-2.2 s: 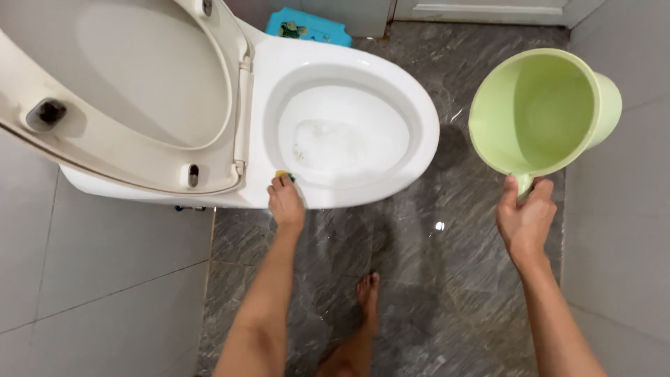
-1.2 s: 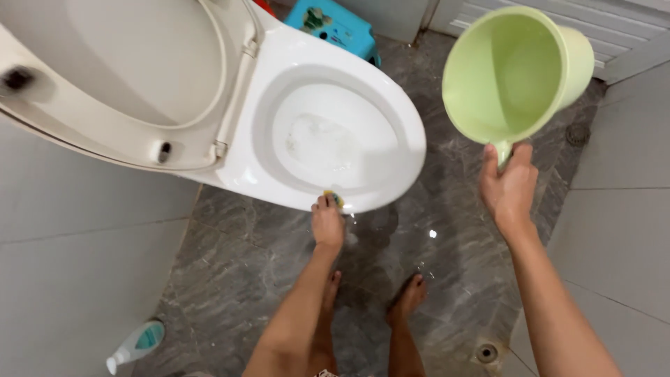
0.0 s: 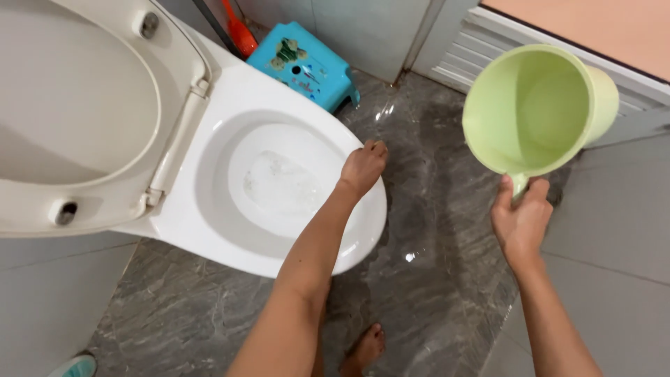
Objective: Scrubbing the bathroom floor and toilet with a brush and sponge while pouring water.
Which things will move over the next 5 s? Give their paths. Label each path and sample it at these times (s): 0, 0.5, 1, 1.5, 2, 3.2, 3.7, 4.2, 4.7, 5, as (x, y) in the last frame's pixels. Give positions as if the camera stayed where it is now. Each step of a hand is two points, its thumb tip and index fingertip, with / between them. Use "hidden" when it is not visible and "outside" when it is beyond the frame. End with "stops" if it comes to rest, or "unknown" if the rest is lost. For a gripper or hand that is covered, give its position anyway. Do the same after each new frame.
light green plastic water dipper: (534, 111) (481, 69) (486, 70) (494, 94) (488, 140) (302, 148) outside outside outside outside
yellow and green scouring sponge: hidden hidden hidden hidden (370, 219) (203, 228) outside outside outside outside
left hand: (375, 164)/(381, 156) (277, 87)/(278, 81) (279, 92)/(281, 83) (367, 146)/(373, 142) (392, 235)/(394, 229) (210, 239)/(212, 229) outside outside (19, 106)/outside outside
right hand: (506, 177)/(524, 178) (460, 133)/(477, 137) (465, 136)/(483, 139) (474, 162)/(492, 167) (472, 210)/(492, 215) (301, 221)/(327, 221) (188, 125)/(206, 119) outside outside (198, 29)/(240, 35)

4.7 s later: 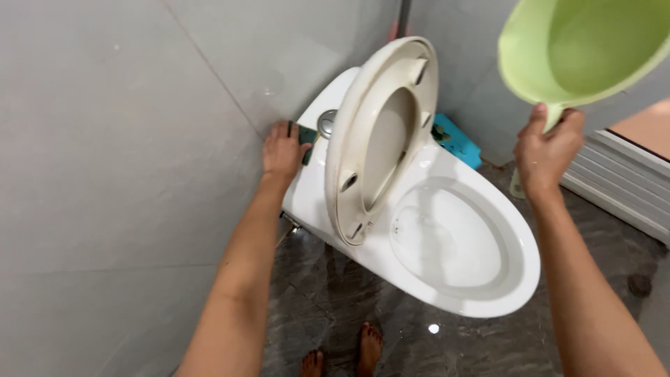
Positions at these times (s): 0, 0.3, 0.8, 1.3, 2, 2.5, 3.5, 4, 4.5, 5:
light green plastic water dipper: (584, 47) (625, 94) outside outside outside outside outside outside outside outside
yellow and green scouring sponge: (305, 141) (296, 139) (297, 158) (297, 158) hidden hidden hidden hidden hidden hidden
left hand: (309, 147)/(294, 124) (296, 156)/(287, 138) (324, 51)/(317, 21) outside outside outside outside outside outside outside
right hand: (540, 103)/(549, 112) (568, 145)/(582, 150) (667, 243)/outside outside outside outside outside outside outside outside

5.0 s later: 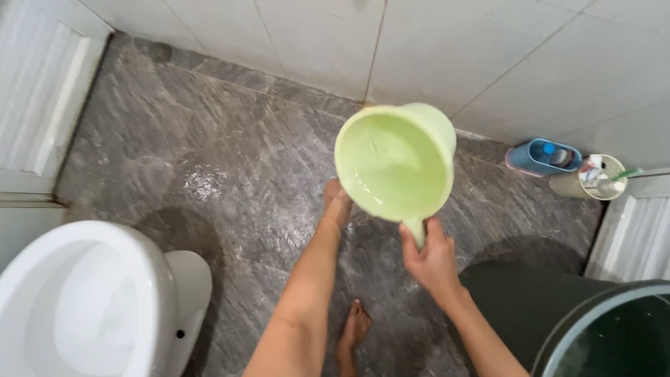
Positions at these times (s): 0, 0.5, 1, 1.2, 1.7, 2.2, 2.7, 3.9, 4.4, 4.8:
light green plastic water dipper: (396, 162) (376, 83) (338, 103) (333, 106) (326, 72) (374, 95) (493, 40) (561, 369) outside outside
left hand: (376, 188)/(370, 186) (349, 131)/(358, 124) (319, 147)/(281, 129) (324, 154)/(290, 147) (326, 174)/(365, 171) (321, 165)/(340, 155) (389, 214)/(373, 196) (566, 256)/(571, 211) (559, 206)/(537, 193) (502, 213)/(494, 214)
right hand: (402, 229)/(419, 221) (393, 144)/(353, 152) (355, 139)/(345, 134) (368, 138)/(340, 131) (322, 133)/(321, 128) (320, 158)/(318, 138) (450, 108)/(425, 106) (528, 375)/outside outside (652, 344)/(642, 348)

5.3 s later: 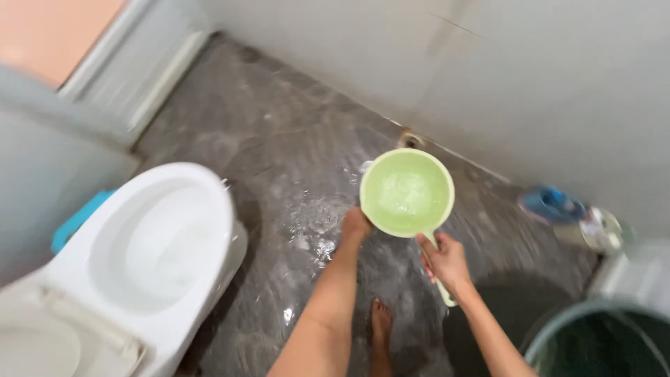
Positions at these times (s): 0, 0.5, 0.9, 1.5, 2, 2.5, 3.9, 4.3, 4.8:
light green plastic water dipper: (407, 193) (284, 150) (218, 157) (211, 142) (193, 142) (184, 150) (491, 93) outside (532, 337)
left hand: (375, 214)/(367, 215) (309, 259)/(301, 258) (290, 288)/(287, 287) (261, 266)/(269, 277) (180, 261)/(188, 263) (120, 278)/(129, 277) (348, 144)/(341, 142) (562, 228)/(555, 217) (510, 238)/(506, 226)
right hand: (419, 235)/(422, 247) (319, 179)/(324, 182) (248, 176)/(258, 181) (236, 169)/(247, 164) (220, 174)/(228, 158) (231, 185)/(228, 173) (487, 144)/(479, 156) (624, 345)/(646, 365) (505, 343)/(511, 352)

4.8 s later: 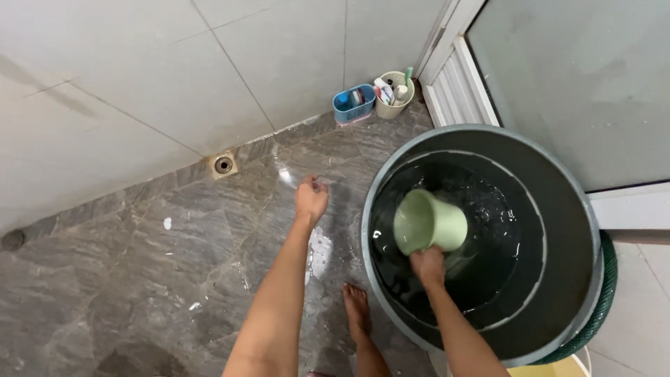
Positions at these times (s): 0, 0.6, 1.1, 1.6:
light green plastic water dipper: (429, 223) (379, 140) (136, 237) (51, 341)
left hand: (324, 184)/(316, 177) (258, 178)/(262, 178) (172, 251)/(173, 246) outside/(136, 374)
right hand: (418, 248)/(429, 248) (386, 191)/(387, 199) (186, 254)/(201, 252) (93, 333)/(109, 326)

